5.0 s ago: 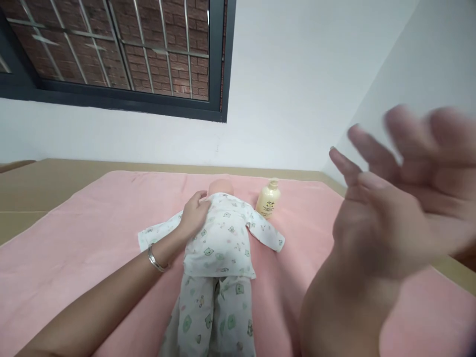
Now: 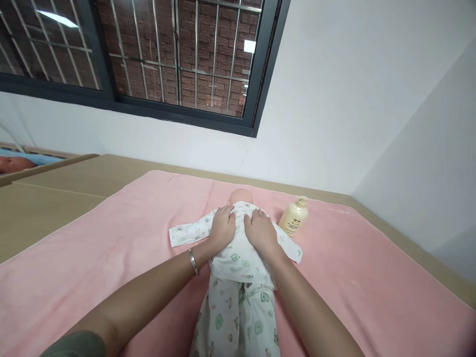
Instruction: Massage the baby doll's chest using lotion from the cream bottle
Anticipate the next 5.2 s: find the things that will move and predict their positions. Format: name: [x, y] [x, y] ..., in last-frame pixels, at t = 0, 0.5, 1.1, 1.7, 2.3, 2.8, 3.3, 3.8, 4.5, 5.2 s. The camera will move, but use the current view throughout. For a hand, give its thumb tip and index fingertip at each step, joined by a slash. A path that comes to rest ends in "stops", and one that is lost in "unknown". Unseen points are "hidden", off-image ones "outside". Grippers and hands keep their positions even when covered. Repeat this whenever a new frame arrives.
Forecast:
left hand: [232, 212]/[236, 207] [233, 213]/[236, 208] [238, 213]/[236, 207] [238, 214]/[237, 216] [238, 214]/[236, 220] [239, 216]/[235, 218] [241, 211]/[237, 217] [237, 215]/[237, 219] [237, 213]/[237, 216] [241, 216]/[240, 216]
right hand: [247, 215]/[253, 211] [243, 218]/[249, 209] [245, 217]/[248, 213] [246, 216]/[250, 217] [247, 219]/[248, 224] [247, 215]/[248, 217] [244, 220]/[242, 219] [244, 217]/[247, 215] [246, 220]/[247, 220] [246, 215]/[245, 212]

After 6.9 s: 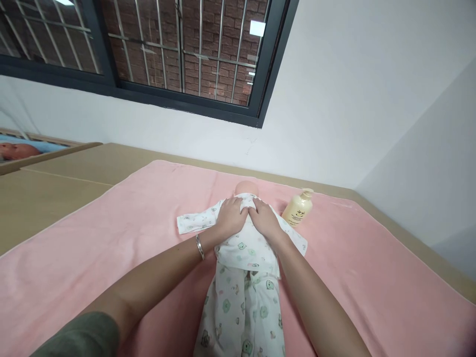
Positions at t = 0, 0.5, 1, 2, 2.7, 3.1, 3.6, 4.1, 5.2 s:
left hand: [244, 206]/[244, 203] [244, 206]/[244, 202] [244, 207]/[244, 203] [242, 206]/[238, 196] [243, 207]/[240, 198] [242, 205]/[242, 199] [241, 204]/[244, 200] [241, 204]/[244, 201] [280, 177]/[292, 186]
right hand: [251, 206]/[248, 202] [251, 205]/[249, 200] [250, 206]/[251, 197] [250, 212]/[247, 211] [249, 209]/[251, 203] [253, 204]/[254, 193] [253, 205]/[251, 195] [256, 203]/[256, 191] [306, 200]/[298, 188]

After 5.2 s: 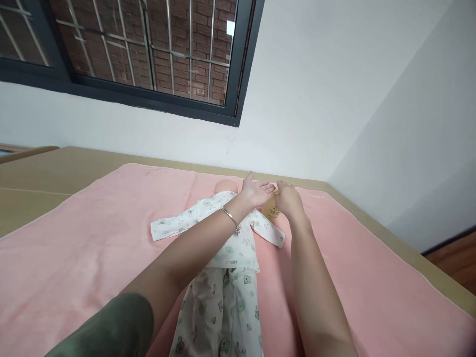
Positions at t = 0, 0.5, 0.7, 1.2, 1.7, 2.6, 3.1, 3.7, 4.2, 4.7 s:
left hand: [255, 173]/[268, 181] [243, 177]/[256, 186] [230, 180]/[246, 189] [226, 175]/[242, 183] [231, 175]/[246, 184] [270, 208]/[286, 176] [206, 194]/[234, 158] [266, 230]/[278, 200] [213, 177]/[224, 171] [216, 199]/[220, 196]
right hand: [281, 193]/[274, 183] [278, 190]/[275, 182] [277, 191]/[274, 183] [280, 191]/[276, 182] [265, 176]/[264, 166] [272, 185]/[270, 148] [207, 238]/[261, 171] [266, 201]/[289, 163] [207, 209]/[215, 182] [224, 209]/[219, 199]

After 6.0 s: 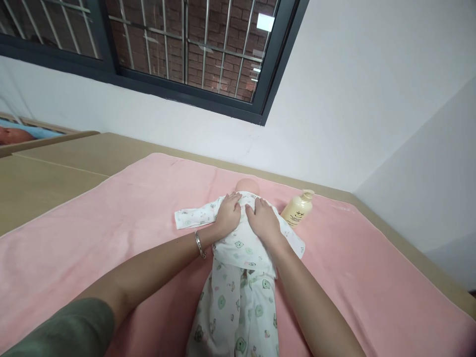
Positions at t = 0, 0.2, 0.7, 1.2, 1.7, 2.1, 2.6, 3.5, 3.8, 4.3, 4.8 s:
left hand: [236, 203]/[244, 195] [237, 203]/[245, 197] [243, 206]/[242, 195] [244, 205]/[242, 200] [245, 206]/[241, 198] [246, 206]/[244, 203] [246, 208]/[245, 204] [243, 205]/[240, 200] [245, 207]/[245, 205] [243, 206]/[241, 196] [244, 207]/[244, 203]
right hand: [247, 205]/[253, 198] [243, 212]/[241, 199] [250, 204]/[255, 197] [251, 207]/[251, 207] [252, 207]/[253, 210] [252, 205]/[253, 204] [255, 203]/[252, 202] [254, 207]/[254, 208] [253, 205]/[253, 201] [254, 208]/[251, 205] [253, 204]/[255, 200]

